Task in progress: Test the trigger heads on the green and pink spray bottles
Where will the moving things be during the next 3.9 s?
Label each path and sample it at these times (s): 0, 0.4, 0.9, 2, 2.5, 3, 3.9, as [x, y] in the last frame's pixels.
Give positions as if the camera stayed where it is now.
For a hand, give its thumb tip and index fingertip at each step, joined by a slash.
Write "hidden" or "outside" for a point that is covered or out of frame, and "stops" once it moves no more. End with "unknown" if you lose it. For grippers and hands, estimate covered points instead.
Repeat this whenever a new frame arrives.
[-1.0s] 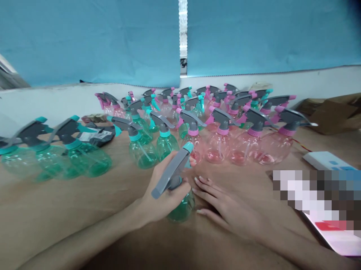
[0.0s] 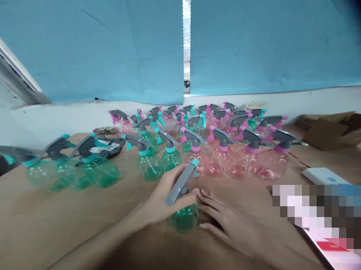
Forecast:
green spray bottle with grey trigger head: [184, 203] [184, 198] [184, 197] [183, 192] stops
left hand: [197, 191]/[202, 172] [197, 188]/[206, 170] [195, 188]/[206, 169] [192, 183]/[198, 174] [196, 181]/[196, 172] [197, 182]/[196, 171] [189, 187]/[198, 175]

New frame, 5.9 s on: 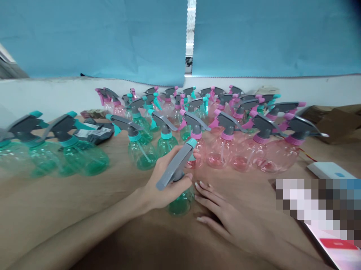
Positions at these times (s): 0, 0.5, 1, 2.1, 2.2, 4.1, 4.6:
green spray bottle with grey trigger head: [179, 184] [177, 187] [176, 188] [110, 160] [111, 159] [112, 145] [112, 145]
green spray bottle with grey trigger head: [140, 146] [140, 146] [140, 146] [140, 146] [140, 146] [142, 147] [152, 146]
left hand: [189, 175]/[194, 159] [191, 174]/[187, 169] [190, 176]/[193, 158] [80, 177]/[88, 177] [85, 174]/[89, 176] [150, 150]/[140, 155] [157, 149]/[146, 147]
right hand: [201, 222]/[193, 197] [201, 221]/[193, 196] [195, 223]/[191, 186] [94, 179]/[115, 152] [96, 177]/[117, 150] [159, 156]/[179, 139] [171, 154]/[189, 141]

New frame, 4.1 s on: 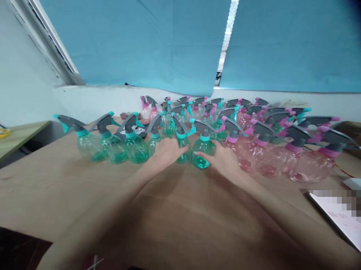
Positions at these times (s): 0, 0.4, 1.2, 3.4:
green spray bottle with grey trigger head: [182, 143] [189, 143] hidden [211, 171]
right hand: [196, 152]/[211, 140] [206, 151]/[219, 142] [210, 180]/[214, 159] [230, 195]/[225, 174]

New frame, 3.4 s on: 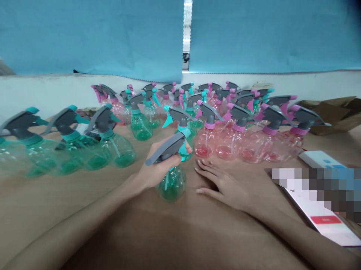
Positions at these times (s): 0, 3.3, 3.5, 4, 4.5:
left hand: [181, 158]/[184, 158] [185, 154]/[192, 141] [185, 155]/[192, 143] [181, 158]/[187, 154] [184, 155]/[193, 140]
right hand: [200, 192]/[196, 169] [197, 183]/[188, 176] [196, 185]/[188, 176] stops

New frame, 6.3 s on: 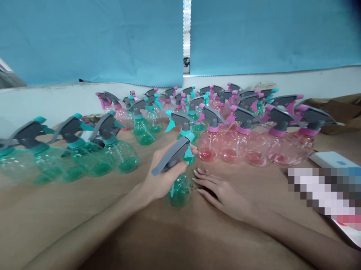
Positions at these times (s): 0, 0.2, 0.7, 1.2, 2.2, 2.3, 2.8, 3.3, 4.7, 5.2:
green spray bottle with grey trigger head: [177, 178] [176, 179] [177, 178] [177, 179] [177, 179] [177, 179] [177, 179] [182, 186] [183, 185] [179, 188]
left hand: [186, 162]/[195, 152] [184, 165]/[191, 163] [185, 164]/[194, 147] [186, 164]/[195, 148] [186, 164]/[196, 149] [186, 163]/[196, 148] [183, 164]/[191, 160] [191, 168]/[197, 156] [196, 166]/[198, 156] [192, 166]/[193, 167]

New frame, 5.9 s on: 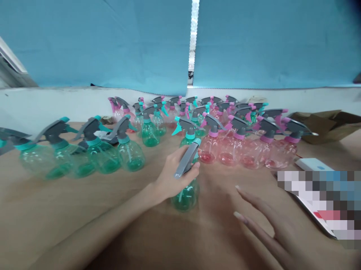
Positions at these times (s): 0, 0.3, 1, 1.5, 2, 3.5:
green spray bottle with grey trigger head: [186, 181] [179, 186] [153, 164] [156, 152] [155, 150] [156, 146]
green spray bottle with grey trigger head: [190, 138] [190, 138] [190, 138] [190, 138] [190, 138] [199, 168]
left hand: [199, 164]/[201, 157] [196, 169]/[198, 158] [154, 157]/[146, 135] [136, 179]/[140, 173] [141, 175]/[143, 169] [206, 157]/[194, 139]
right hand: [246, 224]/[239, 193] [207, 216]/[202, 199] [155, 176]/[164, 159] [153, 162]/[168, 151] [150, 162]/[166, 151] [188, 177]/[203, 161]

